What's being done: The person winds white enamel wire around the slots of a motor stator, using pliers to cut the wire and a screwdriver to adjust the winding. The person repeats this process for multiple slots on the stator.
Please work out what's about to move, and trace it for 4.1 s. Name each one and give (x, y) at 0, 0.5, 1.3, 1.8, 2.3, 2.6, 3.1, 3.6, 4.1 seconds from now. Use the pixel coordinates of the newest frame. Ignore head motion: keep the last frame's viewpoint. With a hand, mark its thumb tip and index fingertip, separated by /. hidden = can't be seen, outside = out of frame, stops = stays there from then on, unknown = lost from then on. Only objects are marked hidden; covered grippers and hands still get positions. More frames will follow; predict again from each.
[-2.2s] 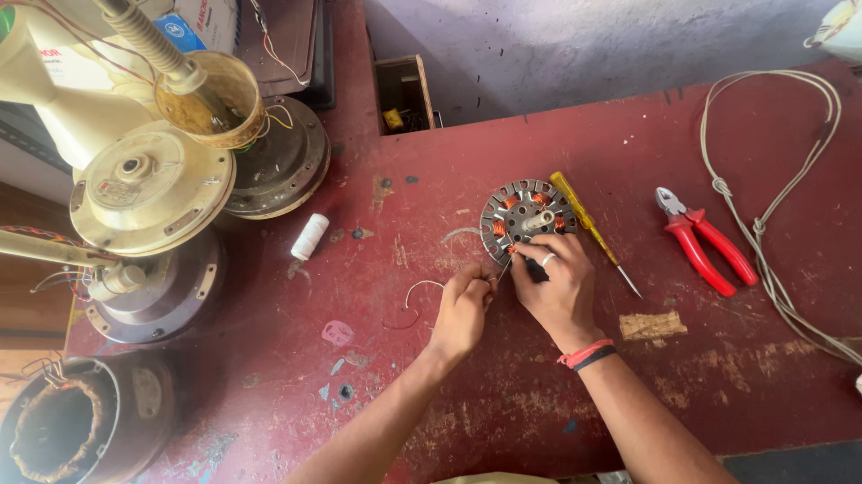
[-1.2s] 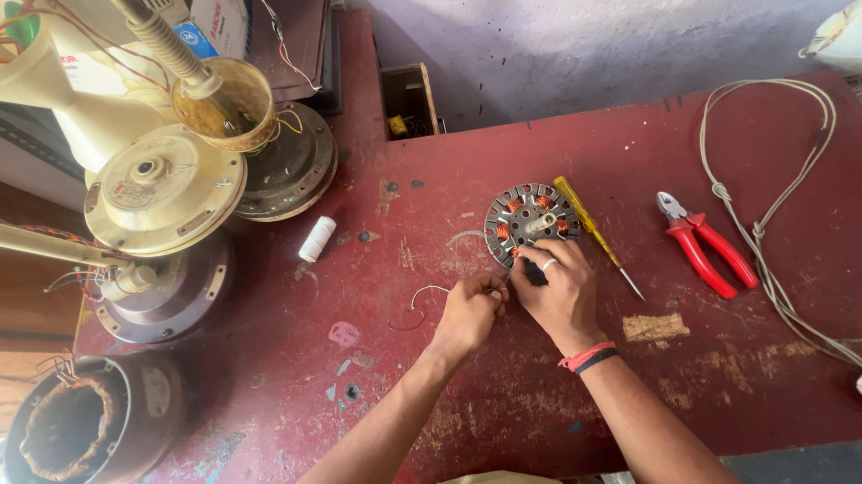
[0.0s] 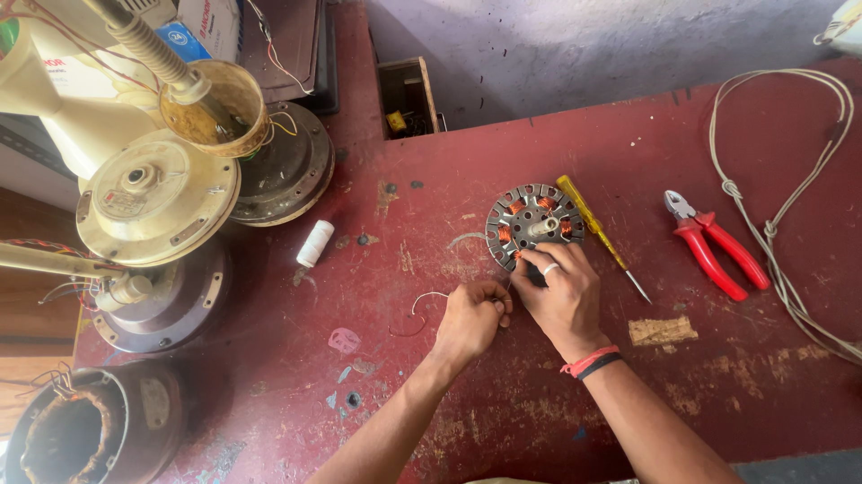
length of white thread: (431, 293) (431, 290) (502, 300) (369, 306) (405, 290) (440, 287) (451, 281) (464, 274) (462, 265)
left hand: (494, 304)/(507, 311) (497, 299)/(508, 306) (490, 344)/(487, 336) (206, 385)/(237, 360) (364, 215)/(373, 225) (414, 218)/(410, 242) (446, 256)/(443, 261) (464, 246)/(455, 247) (455, 236)/(448, 228)
right hand: (521, 263)/(525, 252) (522, 262)/(528, 247) (550, 257)/(540, 248) (572, 248)/(562, 247) (549, 264)/(539, 262) (504, 289)/(492, 279) (463, 267)/(462, 250) (469, 243)/(465, 235) (464, 229)/(462, 221)

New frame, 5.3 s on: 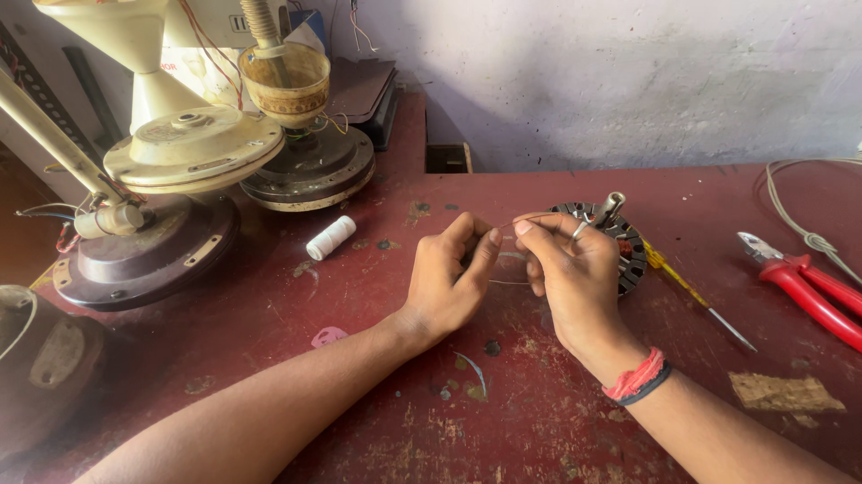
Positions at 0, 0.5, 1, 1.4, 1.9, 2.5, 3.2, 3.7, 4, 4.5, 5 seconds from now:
length of white thread: (506, 282) (509, 284) (505, 283) (507, 282) (497, 277) (495, 272) (508, 275) (508, 274) (509, 275) (487, 272) (498, 273)
thin copper wire piece: (527, 218) (518, 222) (516, 216) (520, 211) (494, 255) (497, 245) (504, 225) (507, 237) (508, 238) hidden hidden
left hand: (497, 234)/(491, 246) (498, 242)/(497, 239) (500, 241)/(495, 248) (497, 243)/(498, 250) (488, 231)/(492, 230) (494, 239)/(490, 244) (492, 227)/(490, 239) (501, 232)/(499, 239) (495, 238)/(494, 239) (424, 199)/(437, 206) (484, 212)/(495, 219)
right hand: (525, 228)/(518, 229) (513, 237)/(508, 236) (515, 238)/(509, 236) (516, 236)/(511, 238) (506, 245)/(500, 250) (502, 250)/(496, 250) (521, 230)/(521, 230) (516, 231)/(516, 232) (519, 232)/(520, 232) (557, 220)/(553, 225) (553, 219)/(552, 226)

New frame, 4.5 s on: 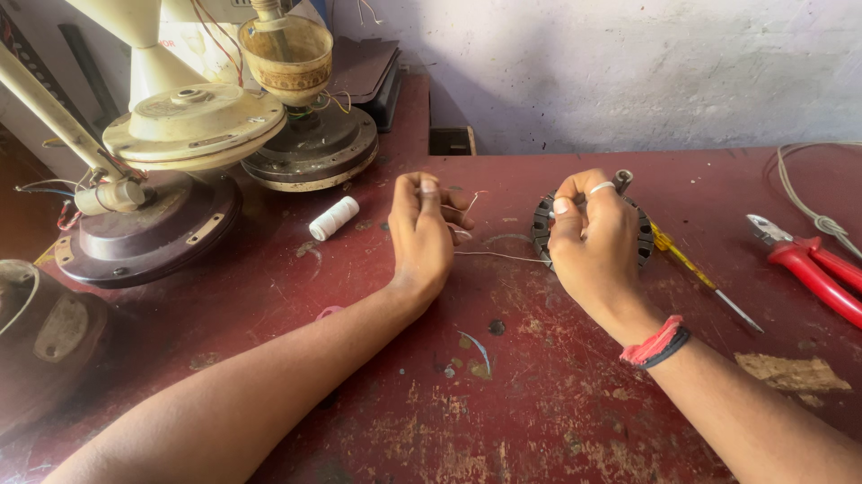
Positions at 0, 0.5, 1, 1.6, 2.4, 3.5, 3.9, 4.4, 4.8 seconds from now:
length of white thread: (492, 254) (503, 255) (503, 255) (503, 254) (504, 255) (528, 256) (527, 242) (509, 250) (498, 256)
thin copper wire piece: hidden hidden hidden hidden hidden (565, 275) (563, 288) (560, 307) (516, 229)
left hand: (429, 180)/(442, 187) (490, 192)/(501, 200) (487, 195)/(493, 211) (488, 197)/(496, 210) (490, 198)/(488, 195) (523, 242)/(527, 228) (522, 246)/(518, 240) (530, 251)/(533, 244) (479, 199)/(482, 212)
right hand: (564, 201)/(560, 206) (560, 200)/(559, 207) (526, 215)/(526, 195) (533, 217)/(518, 210) (528, 213)/(515, 219) (567, 230)/(549, 235) (537, 257)/(529, 247) (529, 261)/(518, 246) (542, 264)/(538, 278)

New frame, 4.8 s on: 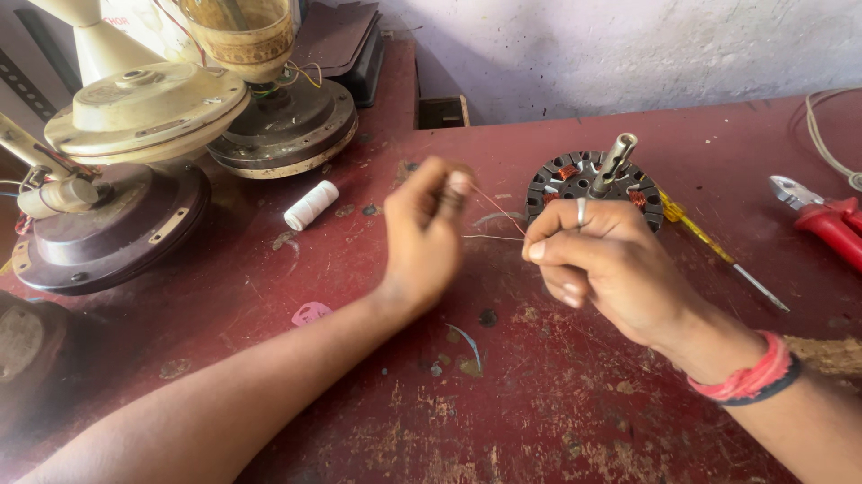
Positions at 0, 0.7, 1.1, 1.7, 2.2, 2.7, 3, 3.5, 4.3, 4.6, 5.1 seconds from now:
white thread spool: (311, 206) (311, 206) (311, 206) (311, 206) (311, 206) (311, 206) (364, 201) (490, 190) (500, 205) (468, 182) (402, 170)
length of white thread: (490, 237) (499, 238) (456, 232) (485, 236) (518, 221) (468, 233) (459, 226) (509, 248) (522, 247) (492, 242) (475, 237)
thin copper wire piece: (501, 210) (481, 163) (479, 233) (477, 333) stops
left hand: (466, 175)/(471, 190) (504, 192)/(506, 213) (403, 150)/(421, 164) (460, 174)/(450, 159) (516, 217)/(505, 209) (430, 186)/(433, 151) (343, 198)/(321, 190) (472, 174)/(506, 174) (510, 202)/(515, 197) (464, 157)/(476, 178) (390, 138)/(397, 151)
right hand: (538, 245)/(534, 260) (521, 250)/(517, 258) (517, 300)/(523, 307) (521, 291)/(514, 296) (536, 221)/(522, 220) (579, 185)/(575, 188) (552, 206)/(546, 210) (547, 215)/(538, 215) (529, 228)/(526, 230) (533, 232)/(531, 243) (544, 227)/(546, 234)

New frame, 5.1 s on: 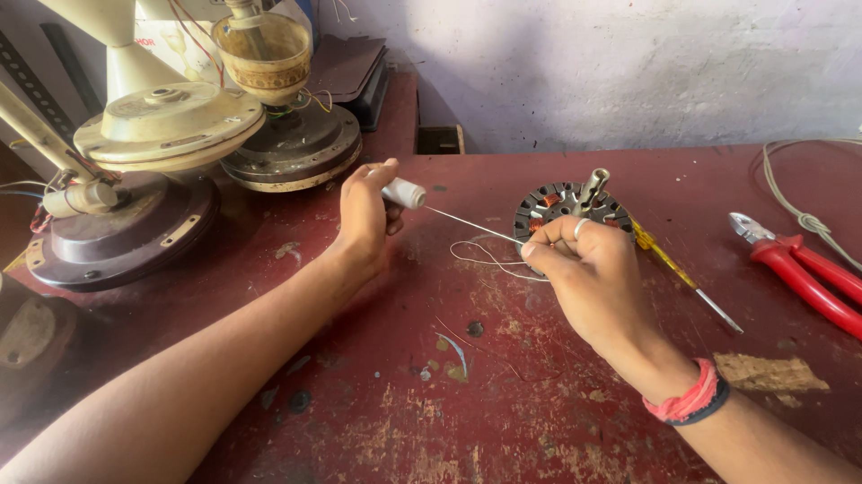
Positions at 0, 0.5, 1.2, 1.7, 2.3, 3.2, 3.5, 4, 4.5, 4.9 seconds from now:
white thread spool: (400, 191) (355, 192) (341, 215) stops
length of white thread: (465, 255) (458, 249) (486, 245) (507, 268) (518, 264) (514, 243) (512, 250) (508, 249) (511, 239) (516, 256)
left hand: (390, 161)/(396, 173) (339, 166)/(344, 163) (449, 179)/(455, 155) (499, 217)/(513, 226) (515, 239)/(530, 256) (506, 249)/(510, 245) (500, 239)/(503, 244) (495, 229)/(494, 245) (516, 251)/(527, 223) (504, 235)/(505, 231)
right hand: (528, 249)/(530, 256) (583, 232)/(577, 233) (561, 217)/(558, 222) (537, 224)/(532, 226) (549, 223)/(545, 200) (526, 245)/(522, 240) (530, 241)/(521, 245) (538, 241)/(527, 244) (536, 245)/(522, 246) (540, 243)/(527, 223)

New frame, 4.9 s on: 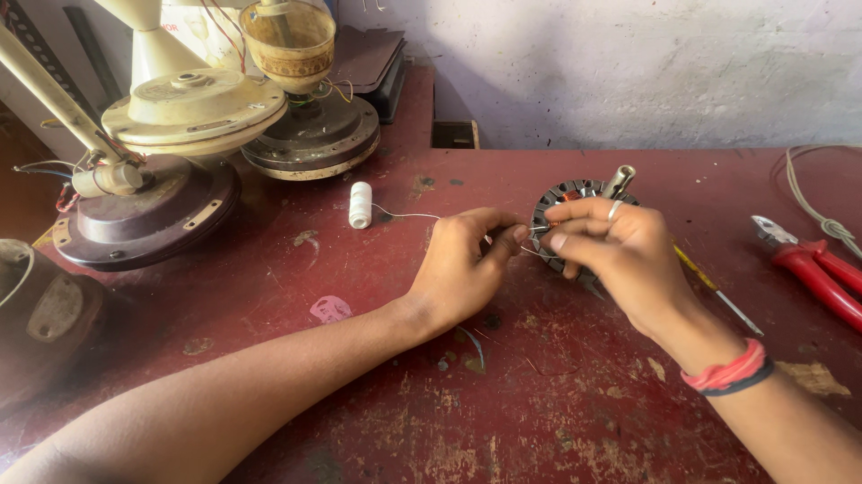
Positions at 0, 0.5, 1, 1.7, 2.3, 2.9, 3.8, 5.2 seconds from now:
length of white thread: (533, 251) (535, 251) (537, 251) (534, 251) (535, 251) (532, 248) (533, 231) (526, 245)
right hand: (558, 240)/(546, 219) (547, 245)/(548, 200) (553, 239)/(544, 226) (548, 237)/(544, 222) (553, 237)/(552, 225) (542, 251)/(544, 240) (542, 245)/(538, 226) (536, 246)/(534, 247)

